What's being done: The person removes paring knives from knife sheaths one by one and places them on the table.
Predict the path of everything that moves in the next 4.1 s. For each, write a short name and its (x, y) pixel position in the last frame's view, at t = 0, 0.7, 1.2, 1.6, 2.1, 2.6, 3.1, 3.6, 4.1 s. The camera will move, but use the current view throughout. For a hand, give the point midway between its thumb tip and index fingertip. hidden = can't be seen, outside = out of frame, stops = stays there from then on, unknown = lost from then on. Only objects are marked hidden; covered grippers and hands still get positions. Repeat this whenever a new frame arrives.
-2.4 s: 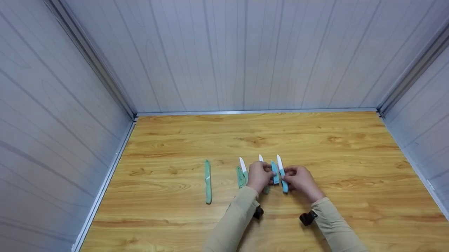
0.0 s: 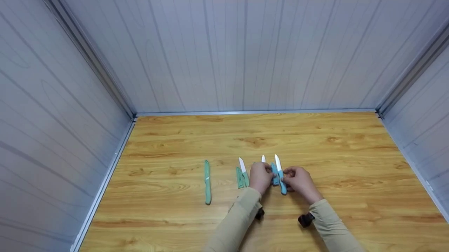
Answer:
left hand: (271, 170) (271, 171) (270, 171) (269, 171) (264, 173) (261, 176) (251, 179) (242, 178) (236, 179)
right hand: (281, 175) (281, 175) (282, 175) (283, 176) (286, 179) (288, 180) (288, 181) (283, 180) (270, 182)

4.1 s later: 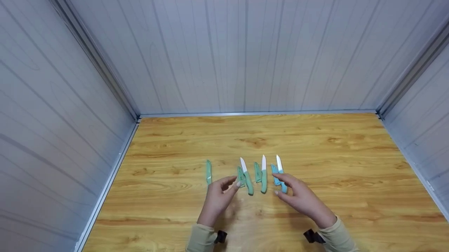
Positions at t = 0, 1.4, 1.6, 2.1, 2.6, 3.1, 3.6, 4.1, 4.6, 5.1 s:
left hand: (237, 177) (212, 174) (212, 173) (206, 168) (208, 167) (206, 166) (207, 164) stops
right hand: (270, 181) (236, 197) (233, 198) (228, 200) (219, 200) (212, 202) (207, 200) stops

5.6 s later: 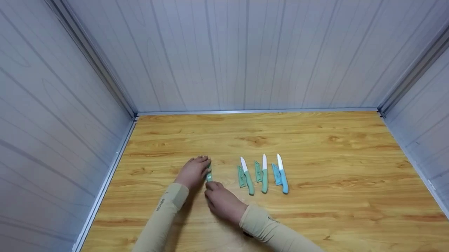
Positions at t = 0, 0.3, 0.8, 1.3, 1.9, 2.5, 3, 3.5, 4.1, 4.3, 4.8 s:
green-handled paring knife: (210, 180) (210, 180) (213, 178) (214, 177) (217, 175) (221, 177) (227, 181) (236, 187) (245, 192) (247, 194) (251, 196)
green knife sheath: (210, 169) (209, 168) (210, 168) (211, 167) (215, 171) (218, 174) (223, 177) (230, 184) (238, 190) (240, 192) (244, 195)
left hand: (208, 163) (207, 162) (206, 163) (208, 165) (209, 168) (210, 169) (214, 173) (220, 179) (228, 186) (231, 188) (238, 192)
right hand: (204, 194) (206, 194) (209, 191) (211, 189) (215, 188) (221, 186) (231, 188) (242, 196) (251, 202) (251, 203) (256, 205)

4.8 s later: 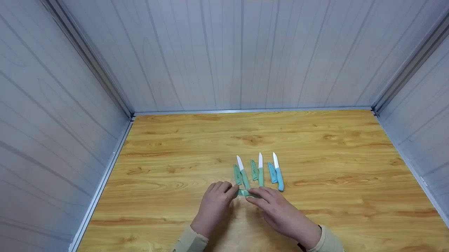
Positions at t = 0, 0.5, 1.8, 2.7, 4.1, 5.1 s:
green-handled paring knife: (246, 193) (251, 194) (258, 196) stops
green knife sheath: (240, 193) (244, 195) (251, 196) stops
left hand: (234, 190) (239, 194) (248, 194) stops
right hand: (251, 203) (254, 204) (260, 193) stops

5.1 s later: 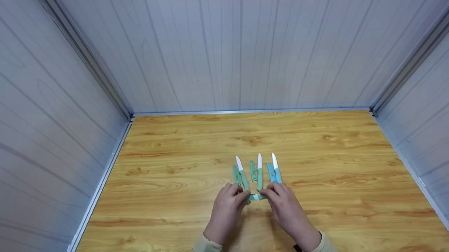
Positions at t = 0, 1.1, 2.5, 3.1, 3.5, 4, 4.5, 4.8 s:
green-handled paring knife: (260, 197) (262, 196) (269, 194) (274, 192) stops
right hand: (261, 194) (263, 194) (270, 191) (275, 190) (275, 192) stops

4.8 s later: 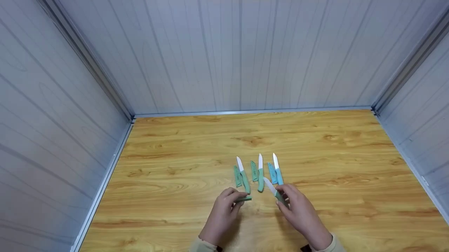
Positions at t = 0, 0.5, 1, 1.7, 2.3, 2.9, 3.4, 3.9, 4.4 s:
green-handled paring knife: (276, 194) (277, 195) (277, 196) (276, 196) (278, 197) (288, 193) (297, 187) (300, 182) (300, 178)
green knife sheath: (243, 200) (241, 202) (242, 202) (249, 199) (254, 198) (267, 192) (277, 185) (285, 177) (287, 173)
left hand: (244, 198) (242, 201) (244, 200) (247, 195) (252, 191) (264, 186) (275, 178) (283, 172) (284, 169)
right hand: (273, 195) (272, 195) (271, 197) (271, 196) (274, 196) (285, 191) (295, 187) (298, 182) (298, 178)

